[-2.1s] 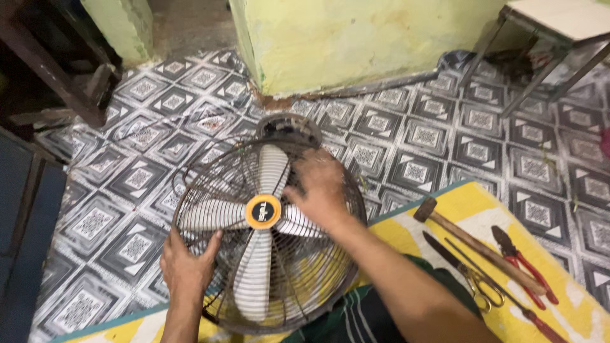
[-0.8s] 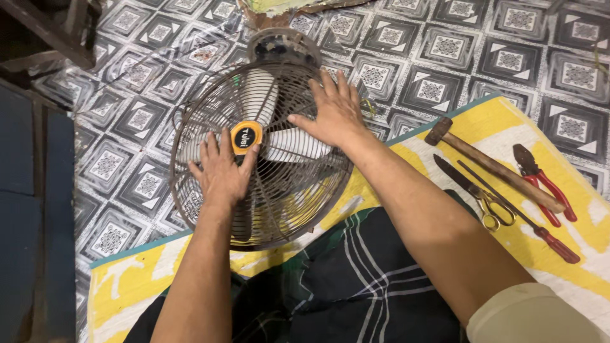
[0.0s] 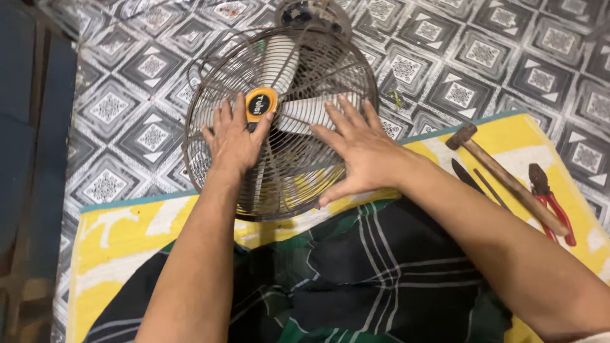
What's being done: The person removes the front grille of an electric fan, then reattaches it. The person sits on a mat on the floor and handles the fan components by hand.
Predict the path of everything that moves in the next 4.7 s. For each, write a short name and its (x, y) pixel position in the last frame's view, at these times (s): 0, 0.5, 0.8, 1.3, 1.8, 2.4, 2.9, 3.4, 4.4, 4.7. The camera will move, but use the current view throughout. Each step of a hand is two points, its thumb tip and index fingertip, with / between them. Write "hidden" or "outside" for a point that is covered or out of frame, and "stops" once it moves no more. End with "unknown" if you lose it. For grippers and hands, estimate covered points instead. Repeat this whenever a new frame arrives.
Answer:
electric fan with wire grille: (278, 122) (268, 123) (262, 126) (257, 128) (257, 127) (261, 125) (267, 123) (266, 123) stops
left hand: (271, 116)/(238, 93) (269, 115)/(233, 95) (269, 117)/(234, 95) (271, 119)/(235, 93) (270, 119)/(235, 94) (272, 119)/(239, 92) (274, 115)/(239, 93) (277, 117)/(242, 91) (281, 118)/(247, 91) (284, 119)/(249, 89)
right hand: (324, 206)/(315, 123) (317, 214)/(307, 121) (318, 214)/(308, 125) (316, 214)/(309, 135) (322, 213)/(309, 139) (307, 218)/(306, 139) (320, 209)/(313, 139) stops

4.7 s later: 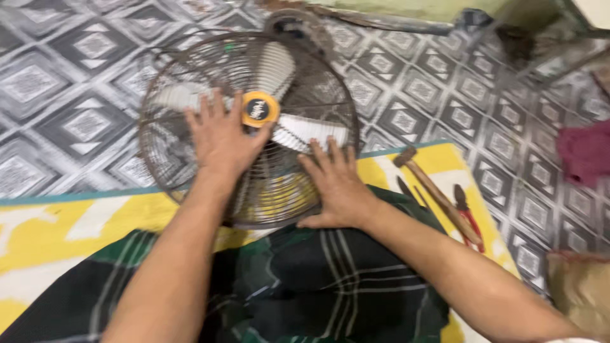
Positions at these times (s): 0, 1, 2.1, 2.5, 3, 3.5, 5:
electric fan with wire grille: (252, 128) (263, 125) (268, 124) (264, 124) (263, 124) (266, 124) (249, 129)
wooden-handled hammer: (437, 195) (437, 195) (437, 195) (437, 195) (437, 195) (435, 185) (399, 205)
left hand: (275, 123)/(239, 87) (274, 121)/(254, 87) (282, 122)/(267, 92) (282, 124)/(263, 91) (284, 126)/(266, 93) (283, 127)/(264, 94) (262, 117)/(247, 89)
right hand: (302, 225)/(304, 153) (309, 226)/(310, 145) (303, 203)/(310, 139) (298, 201)/(305, 134) (407, 160)/(439, 121) (437, 188)/(454, 172) (384, 231)/(371, 206)

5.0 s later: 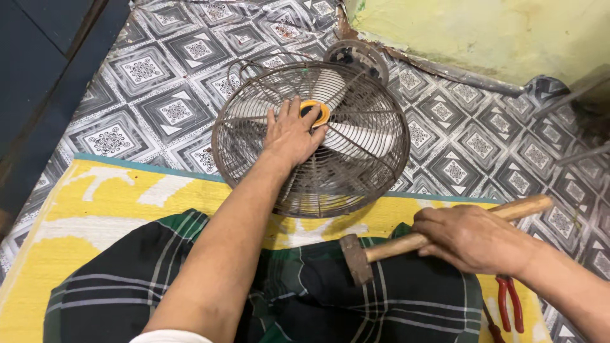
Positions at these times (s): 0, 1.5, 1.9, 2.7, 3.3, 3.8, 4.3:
electric fan with wire grille: (312, 136) (318, 139) (324, 138) (330, 147) (328, 155) (327, 152) (319, 147)
wooden-handled hammer: (438, 235) (437, 206) stops
left hand: (325, 128)/(318, 102) (337, 138)/(331, 107) (337, 140)/(332, 108) (336, 145)/(335, 114) (248, 108)/(230, 110) (248, 108)/(226, 104) (308, 134)/(294, 104)
right hand: (421, 252)/(412, 226) (343, 141)/(363, 115) (342, 140)/(365, 115) (398, 120)/(428, 113) (395, 124)/(416, 124) (377, 121)/(411, 102) (327, 150)/(343, 108)

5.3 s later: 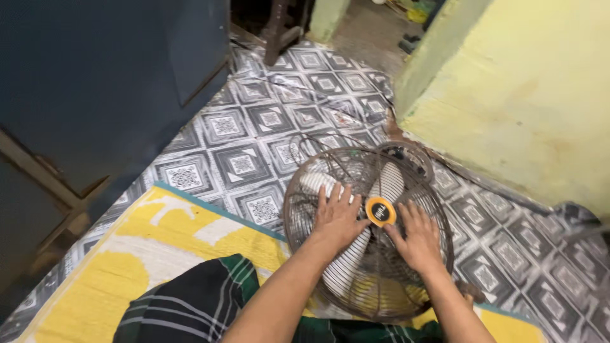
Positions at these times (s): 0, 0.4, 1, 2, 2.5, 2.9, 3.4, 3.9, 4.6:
electric fan with wire grille: (370, 231) (375, 225) (383, 224) (379, 228) (376, 230) (372, 233) (369, 228) (370, 227) (375, 228)
left hand: (368, 222)/(357, 194) (371, 215)/(364, 191) (374, 227)/(352, 196) (324, 209)/(283, 198) (337, 182)/(307, 172) (328, 190)/(307, 180) (353, 198)/(334, 176) (343, 197)/(336, 195) (349, 202)/(354, 197)
right hand: (388, 226)/(403, 202) (388, 222)/(407, 202) (393, 221)/(411, 202) (396, 225)/(410, 206) (392, 231)/(408, 210) (441, 219)/(463, 228) (400, 206)/(423, 195) (407, 216)/(412, 207) (413, 216)/(419, 216)

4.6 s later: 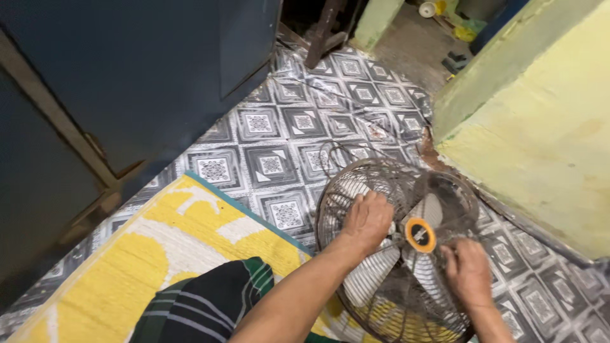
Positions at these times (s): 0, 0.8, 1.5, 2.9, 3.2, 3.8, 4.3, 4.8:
left hand: (377, 219)/(383, 215) (334, 188)/(328, 186) (321, 187)/(319, 187) (351, 223)/(303, 204) (350, 219)/(306, 203) (345, 216)/(306, 214) (347, 215)/(300, 204) (343, 217)/(302, 210)
right hand: (442, 244)/(449, 245) (429, 237)/(440, 216) (382, 234)/(399, 203) (382, 233)/(404, 206) (381, 232)/(402, 205) (373, 233)/(398, 205) stops

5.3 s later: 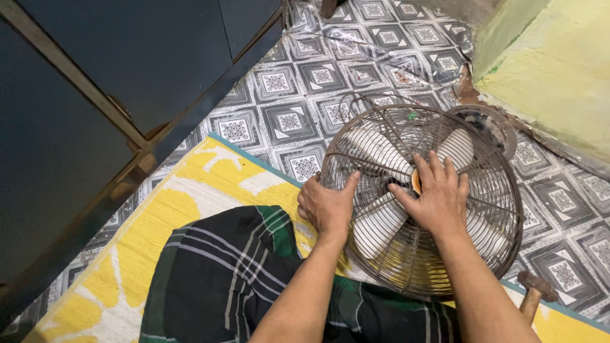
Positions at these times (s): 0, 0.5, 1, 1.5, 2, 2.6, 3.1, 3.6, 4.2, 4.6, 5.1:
electric fan with wire grille: (421, 198) (420, 198) (419, 201) (419, 200) (408, 198) (413, 197) (423, 201) (419, 201) (430, 198) (436, 202) (440, 205)
left hand: (358, 177)/(313, 180) (358, 177)/(316, 169) (355, 177)/(315, 173) (414, 229)/(399, 165) (412, 230)/(407, 179) (414, 217)/(412, 173) (434, 184)/(435, 156) (433, 190)/(429, 155) (384, 178)/(388, 141) (313, 164)/(381, 153) (323, 178)/(389, 169)
right hand: (390, 189)/(418, 155) (390, 188)/(417, 155) (388, 191)/(416, 159) (413, 198)/(438, 167) (416, 174)/(424, 154) (451, 195)/(458, 174) (428, 250)/(425, 223) (425, 231)/(434, 207) (428, 223)/(450, 195) (429, 226)/(453, 200) (435, 230)/(456, 202)

